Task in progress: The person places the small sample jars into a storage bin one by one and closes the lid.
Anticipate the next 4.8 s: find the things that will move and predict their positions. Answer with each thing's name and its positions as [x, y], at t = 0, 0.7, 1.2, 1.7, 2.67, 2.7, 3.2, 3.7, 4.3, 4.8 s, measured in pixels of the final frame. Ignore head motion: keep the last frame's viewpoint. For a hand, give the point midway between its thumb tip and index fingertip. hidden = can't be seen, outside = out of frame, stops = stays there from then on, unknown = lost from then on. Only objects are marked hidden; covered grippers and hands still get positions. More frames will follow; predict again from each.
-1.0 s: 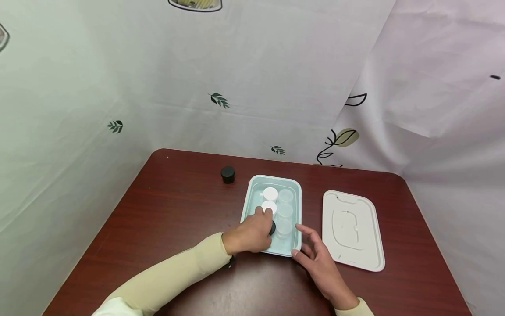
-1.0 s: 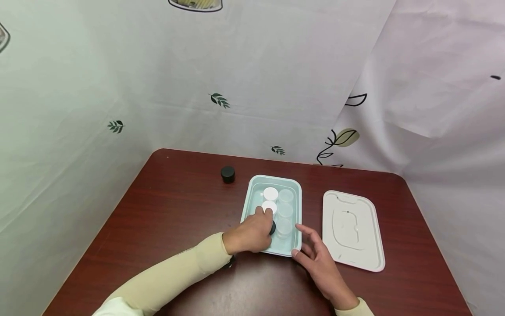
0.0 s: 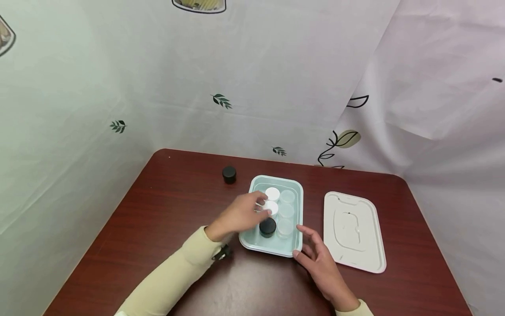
small black round jar: [230, 175] [230, 175] [229, 175] [229, 174] [244, 183] [246, 185] [265, 227] [264, 236] [266, 239] [267, 241]
left hand: [265, 208] [225, 164] [224, 170] [224, 172] [242, 182] [244, 185] [263, 230] [261, 240] [263, 242] [260, 245]

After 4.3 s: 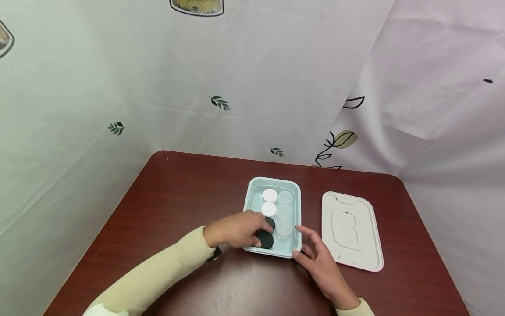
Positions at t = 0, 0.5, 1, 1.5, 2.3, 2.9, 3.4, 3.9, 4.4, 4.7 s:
white plastic bin lid: [351, 230] [351, 230] [351, 230] [351, 230] [351, 230] [351, 230] [351, 230] [355, 232] [363, 229] [361, 215]
left hand: [262, 243] [259, 245] [253, 245] [264, 236] [305, 238] [326, 239] [323, 240] [328, 241] [332, 240] [326, 229]
right hand: [291, 242] [291, 243] [291, 243] [291, 243] [328, 235] [397, 243] [388, 243] [386, 249] [401, 245] [400, 238]

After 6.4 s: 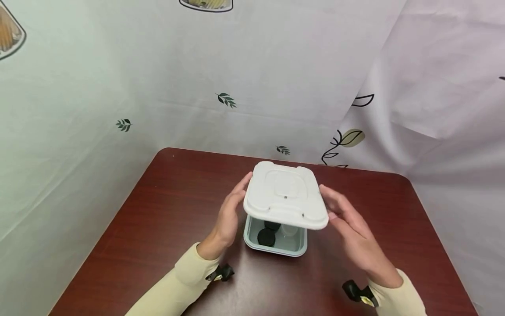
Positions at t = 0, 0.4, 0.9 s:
white plastic bin lid: [285, 193] [282, 205] [279, 212]
left hand: [244, 183] [251, 192] [251, 199]
right hand: [324, 200] [304, 215] [290, 224]

